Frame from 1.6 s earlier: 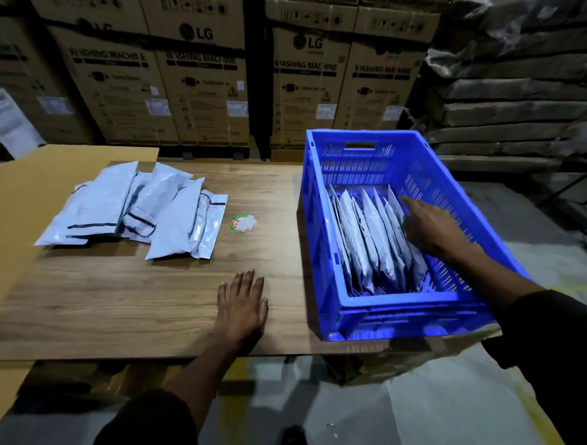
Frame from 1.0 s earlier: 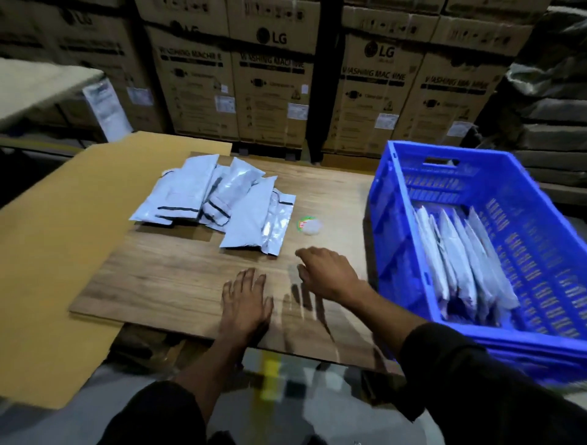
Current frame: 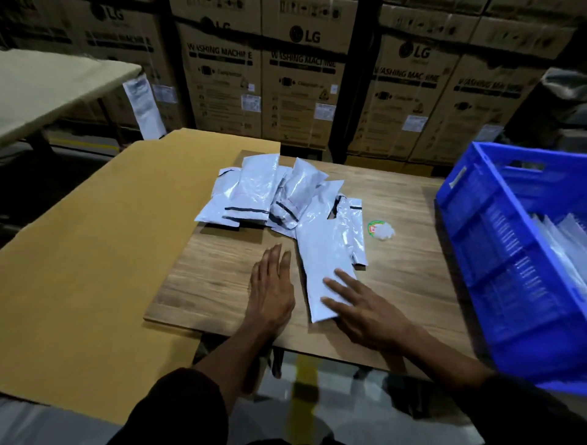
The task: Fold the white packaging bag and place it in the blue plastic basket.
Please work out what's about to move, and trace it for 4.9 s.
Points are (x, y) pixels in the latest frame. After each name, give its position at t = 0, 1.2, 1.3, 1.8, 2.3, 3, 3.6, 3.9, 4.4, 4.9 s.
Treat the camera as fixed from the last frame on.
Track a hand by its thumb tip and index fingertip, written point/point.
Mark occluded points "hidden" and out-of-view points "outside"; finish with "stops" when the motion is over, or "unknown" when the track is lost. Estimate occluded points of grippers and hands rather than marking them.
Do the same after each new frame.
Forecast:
white packaging bag: (326, 266) (343, 310) (344, 310) (344, 311) (341, 310) (343, 312) (344, 311) (344, 296) (337, 287) (352, 309)
left hand: (283, 283)/(285, 254) (336, 310)/(331, 289) (335, 314)/(332, 291) (339, 320)/(333, 291) (339, 319)/(313, 286) (337, 301)/(333, 286) (330, 313)/(317, 278) (330, 329)/(318, 289) (309, 298)/(313, 268) (335, 325)/(327, 303)
right hand: (339, 315)/(327, 298) (348, 317)/(344, 292) (348, 318)/(344, 291) (347, 320)/(344, 293) (373, 322)/(383, 290) (338, 325)/(339, 294) (370, 344)/(378, 307) (368, 330)/(362, 310) (369, 323)/(360, 320) (398, 304)/(385, 306)

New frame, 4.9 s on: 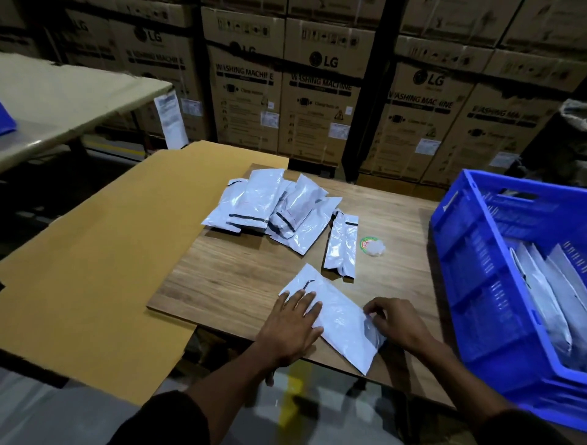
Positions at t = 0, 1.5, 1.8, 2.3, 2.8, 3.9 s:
white packaging bag: (335, 317) (337, 313) (333, 319) (331, 318) (330, 315) (332, 295)
left hand: (317, 329)/(313, 309) (326, 312)/(322, 289) (312, 307)/(315, 288) (321, 318)/(314, 292) (315, 316)/(307, 286) (307, 300)/(326, 268)
right hand: (377, 315)/(365, 316) (336, 327)/(343, 303) (328, 333)/(331, 308) (334, 328)/(345, 305) (356, 335)/(378, 306) (354, 332)/(353, 331)

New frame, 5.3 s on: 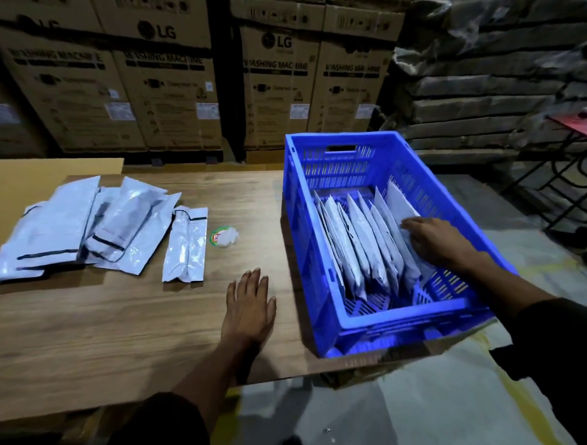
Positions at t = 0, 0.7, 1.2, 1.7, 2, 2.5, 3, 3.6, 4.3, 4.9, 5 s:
white packaging bag: (406, 225) (391, 230) stops
white packaging bag with black stripe: (186, 244) (186, 244) (185, 242) (191, 314) (185, 314) (180, 320) (188, 321) stops
left hand: (271, 300)/(264, 285) (190, 323)/(179, 306) (144, 322)/(136, 305) (166, 335)/(168, 303) (153, 338)/(166, 315) (155, 333)/(159, 315) (172, 342)/(174, 318) (173, 338)/(176, 313) (167, 329)/(163, 311) (171, 321)/(169, 304) (165, 326)/(160, 302)
right hand: (417, 237)/(406, 228) (214, 247)/(215, 240) (165, 276)/(170, 262) (225, 346)/(214, 348) (229, 343)/(206, 311) (204, 335)/(202, 319) (175, 341)/(182, 307) (179, 336)/(185, 304) (207, 320)/(224, 290) (183, 333)/(191, 300) (186, 332)/(195, 299)

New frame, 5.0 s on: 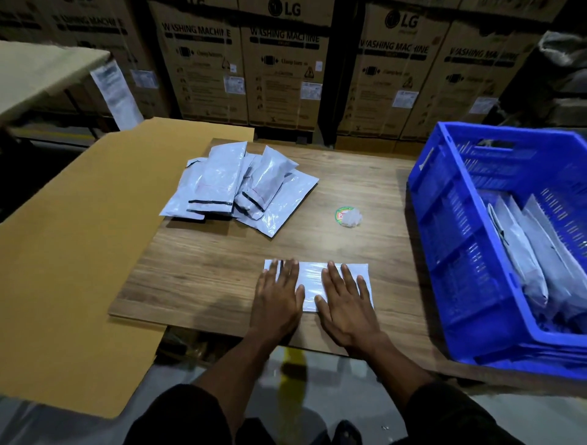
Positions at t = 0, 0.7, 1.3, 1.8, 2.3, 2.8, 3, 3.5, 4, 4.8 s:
white packaging bag with black stripe: (317, 286) (314, 286) (316, 284) (318, 280) (301, 270) (332, 278) (332, 277) (314, 289) stops
left hand: (300, 286)/(294, 264) (306, 279)/(304, 266) (290, 287)/(290, 268) (286, 300)/(294, 284) (278, 274)/(262, 244) (297, 291)/(293, 277) (308, 279)/(306, 269) (307, 275)/(309, 263) (304, 280)/(300, 262) (299, 295)/(290, 267)
right hand: (321, 297)/(326, 269) (314, 294)/(317, 268) (323, 315)/(326, 286) (326, 307)/(320, 296) (324, 298)/(316, 290) (362, 272)/(355, 264) (332, 284)/(333, 268) (308, 303)/(307, 272) (333, 297)/(340, 266) (322, 307)/(322, 307)

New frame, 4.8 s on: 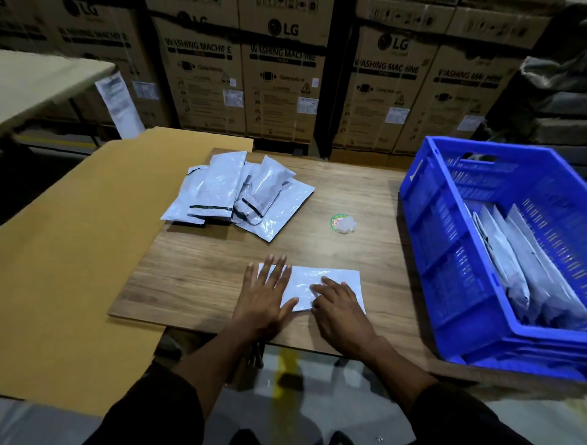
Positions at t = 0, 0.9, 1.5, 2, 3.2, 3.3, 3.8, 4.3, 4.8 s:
white packaging bag with black stripe: (310, 288) (337, 248) (517, 157) outside (545, 247) stops
white packaging bag: (280, 209) (280, 209) (280, 209) (280, 209) (280, 209) (280, 209) (283, 212) (316, 266) (311, 276)
left hand: (296, 297)/(287, 271) (299, 287)/(286, 257) (358, 294)/(348, 277) (382, 295)/(368, 282) (297, 276)/(281, 255) (290, 267)/(274, 244) (283, 250)/(270, 232) (288, 282)/(284, 273) (307, 280)/(303, 266)
right hand: (318, 309)/(318, 309) (362, 268)/(337, 251) (528, 185)/(511, 155) outside/(578, 229) (338, 253)/(339, 246) (331, 266)/(332, 263) (322, 267)/(324, 261) (315, 274)/(318, 264) (306, 292)/(305, 266)

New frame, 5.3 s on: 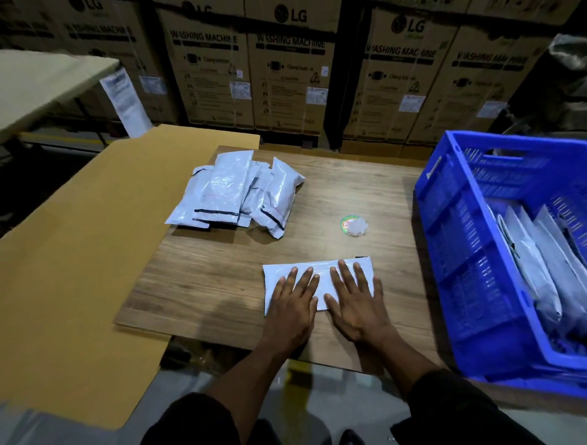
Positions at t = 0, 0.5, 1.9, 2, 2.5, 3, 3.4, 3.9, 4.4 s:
white packaging bag: (318, 285) (320, 283) (322, 284) (321, 284) (324, 283) (323, 279) (314, 267) (332, 303) (330, 297)
left hand: (314, 297)/(315, 278) (290, 289)/(291, 272) (315, 293)/(311, 272) (311, 289)/(307, 274) (308, 293)/(298, 261) (272, 305)/(292, 277) (288, 284)/(275, 249) (304, 312)/(298, 292) (319, 296)/(314, 292)
right hand: (330, 296)/(335, 272) (312, 297)/(312, 275) (317, 301)/(312, 271) (317, 301)/(320, 270) (332, 311)/(337, 305) (334, 322)/(329, 319) (346, 285)/(332, 281) (380, 298)/(360, 292) (327, 320)/(317, 284)

